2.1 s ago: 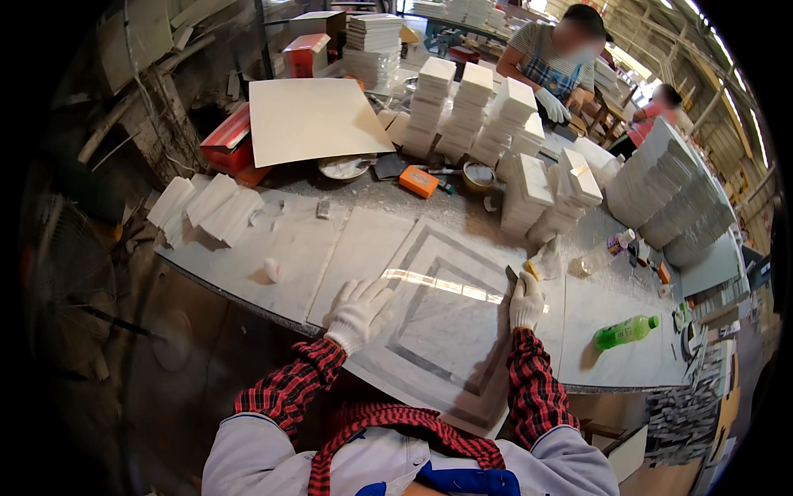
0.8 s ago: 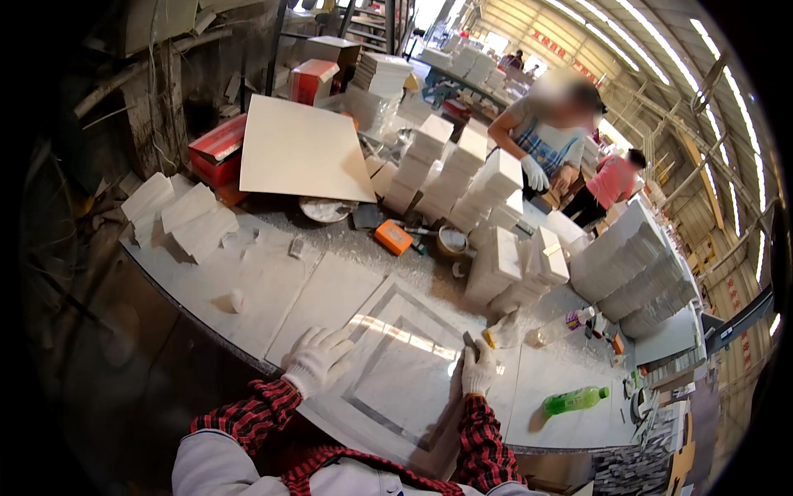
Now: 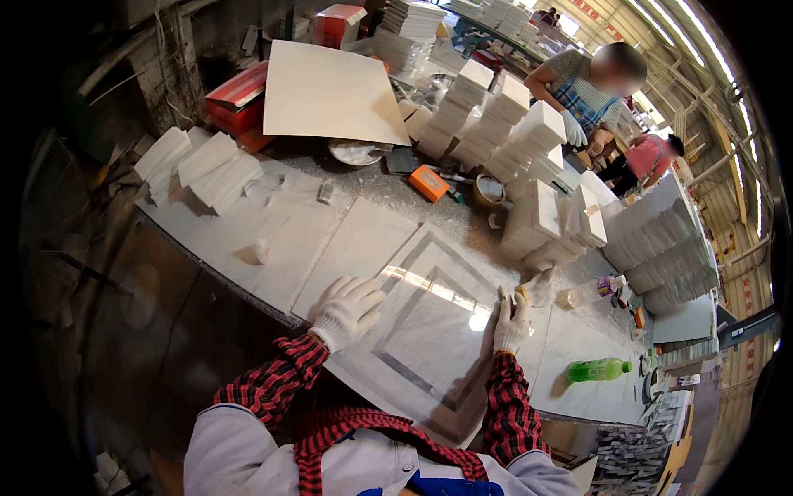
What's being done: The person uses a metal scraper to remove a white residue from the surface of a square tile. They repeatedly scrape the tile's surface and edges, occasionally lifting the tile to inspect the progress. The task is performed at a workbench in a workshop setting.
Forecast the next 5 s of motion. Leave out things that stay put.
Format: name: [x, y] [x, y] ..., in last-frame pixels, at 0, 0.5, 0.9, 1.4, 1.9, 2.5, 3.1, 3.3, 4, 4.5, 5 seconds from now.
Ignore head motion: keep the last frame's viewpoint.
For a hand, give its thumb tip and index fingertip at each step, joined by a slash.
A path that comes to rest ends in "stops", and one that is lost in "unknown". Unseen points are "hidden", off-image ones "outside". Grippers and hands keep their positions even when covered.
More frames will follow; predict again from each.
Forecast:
left hand: [375, 316]/[379, 296] [374, 313]/[377, 295] [371, 313]/[376, 295] [116, 170]/[116, 145] [93, 217]/[94, 190] [285, 393]/[287, 378] [312, 375]/[315, 364] [331, 371]/[336, 361] [244, 342]/[250, 328] [264, 264]/[286, 254] [296, 312]/[308, 316]

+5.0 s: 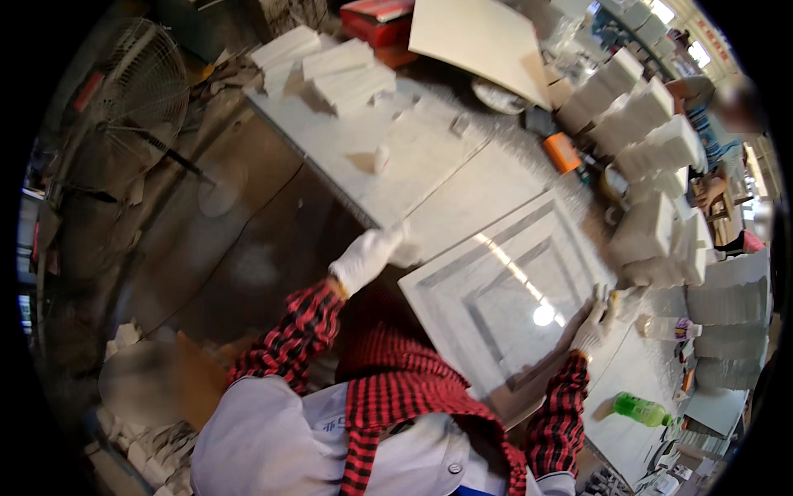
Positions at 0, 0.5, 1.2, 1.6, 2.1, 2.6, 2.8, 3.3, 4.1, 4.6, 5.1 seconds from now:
flat metal scraper blade: [596, 293] [595, 295] [583, 261] [580, 245] [571, 241] [627, 307] [624, 343] [606, 371] [603, 374] [605, 368] [590, 388]
left hand: [400, 234]/[410, 244] [391, 208]/[419, 219] [406, 235]/[418, 241] [401, 235]/[413, 244] [376, 229]/[391, 243] [380, 217]/[392, 226] [384, 213]/[393, 219] [510, 332]/[524, 318] [566, 350]/[583, 333] [542, 359]/[552, 347] [426, 274]/[403, 243]
right hand: [601, 303]/[608, 296] [608, 302]/[613, 295] [585, 272]/[589, 264] [581, 260]/[579, 252] [570, 254]/[572, 249] [621, 325]/[622, 318] [618, 357]/[618, 350] [602, 383]/[604, 376] [600, 383]/[602, 377] [602, 379]/[603, 373] [584, 400]/[585, 391]

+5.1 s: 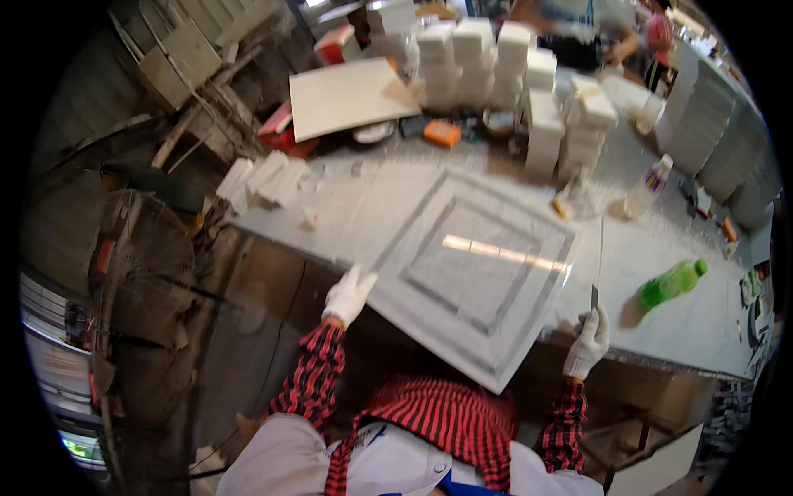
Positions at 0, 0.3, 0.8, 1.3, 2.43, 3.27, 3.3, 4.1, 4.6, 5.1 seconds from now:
square marble tile with grey borders: [475, 270] [475, 270] [473, 279] [473, 290] [471, 283] [474, 277] [475, 278] [474, 276] [464, 282] [464, 282]
flat metal scraper blade: [595, 299] [555, 343] [551, 338] [570, 339] [572, 340] [581, 316] [582, 316] [519, 316] [431, 371] [430, 387]
left hand: [372, 277]/[355, 266] [368, 271]/[353, 260] [364, 289]/[353, 282] [382, 320]/[365, 301] [372, 303]/[375, 314] [376, 318]/[384, 332] [377, 319]/[384, 332] [385, 334]/[381, 327] [424, 368]/[422, 367] [423, 379]/[422, 378]
right hand: [594, 313]/[593, 305] [555, 356]/[552, 346] [553, 350]/[548, 342] [573, 350]/[565, 344] [575, 349]/[569, 342] [583, 329]/[580, 319] [583, 329]/[581, 319] [534, 327]/[530, 322] [435, 380]/[434, 374] [433, 395]/[434, 389]

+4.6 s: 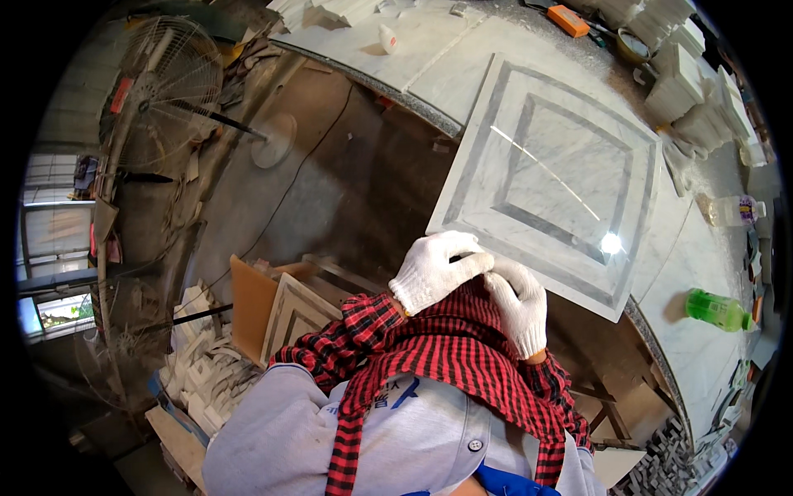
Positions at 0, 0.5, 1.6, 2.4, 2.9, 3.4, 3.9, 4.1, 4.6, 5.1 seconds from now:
square marble tile with grey borders: [560, 180] [560, 180] [561, 185] [563, 195] [569, 185] [566, 187] [573, 183] [574, 187] [574, 195] [568, 154]
flat metal scraper blade: [486, 264] [480, 284] [594, 340] [645, 304] [657, 245] [657, 240] [657, 248] [659, 258] [666, 265] [647, 166]
left hand: [484, 260]/[479, 256] [478, 273]/[472, 270] [451, 177]/[441, 186] [466, 247]/[452, 256] [493, 262]/[483, 270] [469, 230]/[460, 227] [449, 122]/[454, 121] [447, 110]/[451, 104] [453, 100]/[462, 87] [463, 112]/[471, 90]
right hand: [488, 278]/[487, 270] [482, 296]/[483, 288] [603, 345]/[604, 342] [631, 298]/[631, 293] [646, 255]/[646, 255] [645, 252]/[646, 252] [645, 258]/[645, 259] [647, 267]/[646, 269] [655, 270]/[653, 271] [639, 180]/[639, 180]

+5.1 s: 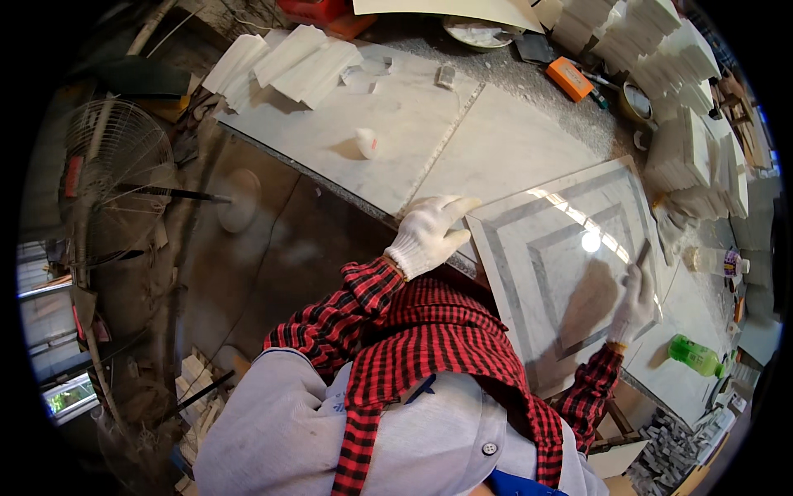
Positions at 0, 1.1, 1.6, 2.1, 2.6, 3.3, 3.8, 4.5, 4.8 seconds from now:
flat metal scraper blade: [643, 253] [531, 179] [507, 84] [501, 49] [512, 57] [544, 243] [525, 242] [519, 242] [513, 237]
right hand: [634, 272]/[633, 264] [541, 201]/[534, 196] [523, 96]/[520, 91] [513, 46]/[510, 47] [519, 66]/[515, 62] [560, 255]/[555, 247] [542, 258]/[539, 248] [527, 266]/[531, 251] [522, 260]/[526, 244]

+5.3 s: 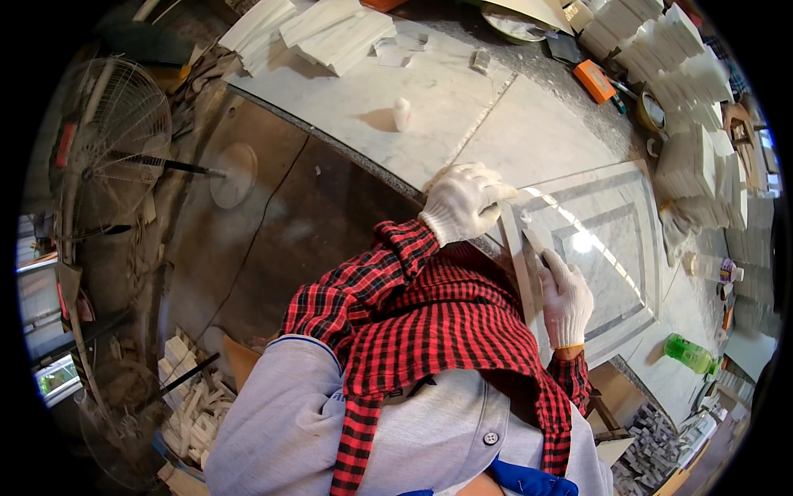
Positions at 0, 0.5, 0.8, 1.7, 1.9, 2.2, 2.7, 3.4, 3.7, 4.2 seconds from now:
flat metal scraper blade: [534, 242] [535, 226] [537, 237] [538, 236] [535, 226] [535, 226] [532, 233] [566, 194] [551, 83] [516, 41]
right hand: [546, 271]/[548, 251] [545, 255]/[547, 237] [546, 269]/[549, 249] [554, 269]/[553, 246] [551, 255]/[552, 235] [546, 254]/[549, 236] [545, 260]/[548, 244] [581, 225]/[581, 206] [559, 92]/[560, 83] [529, 42]/[529, 41]

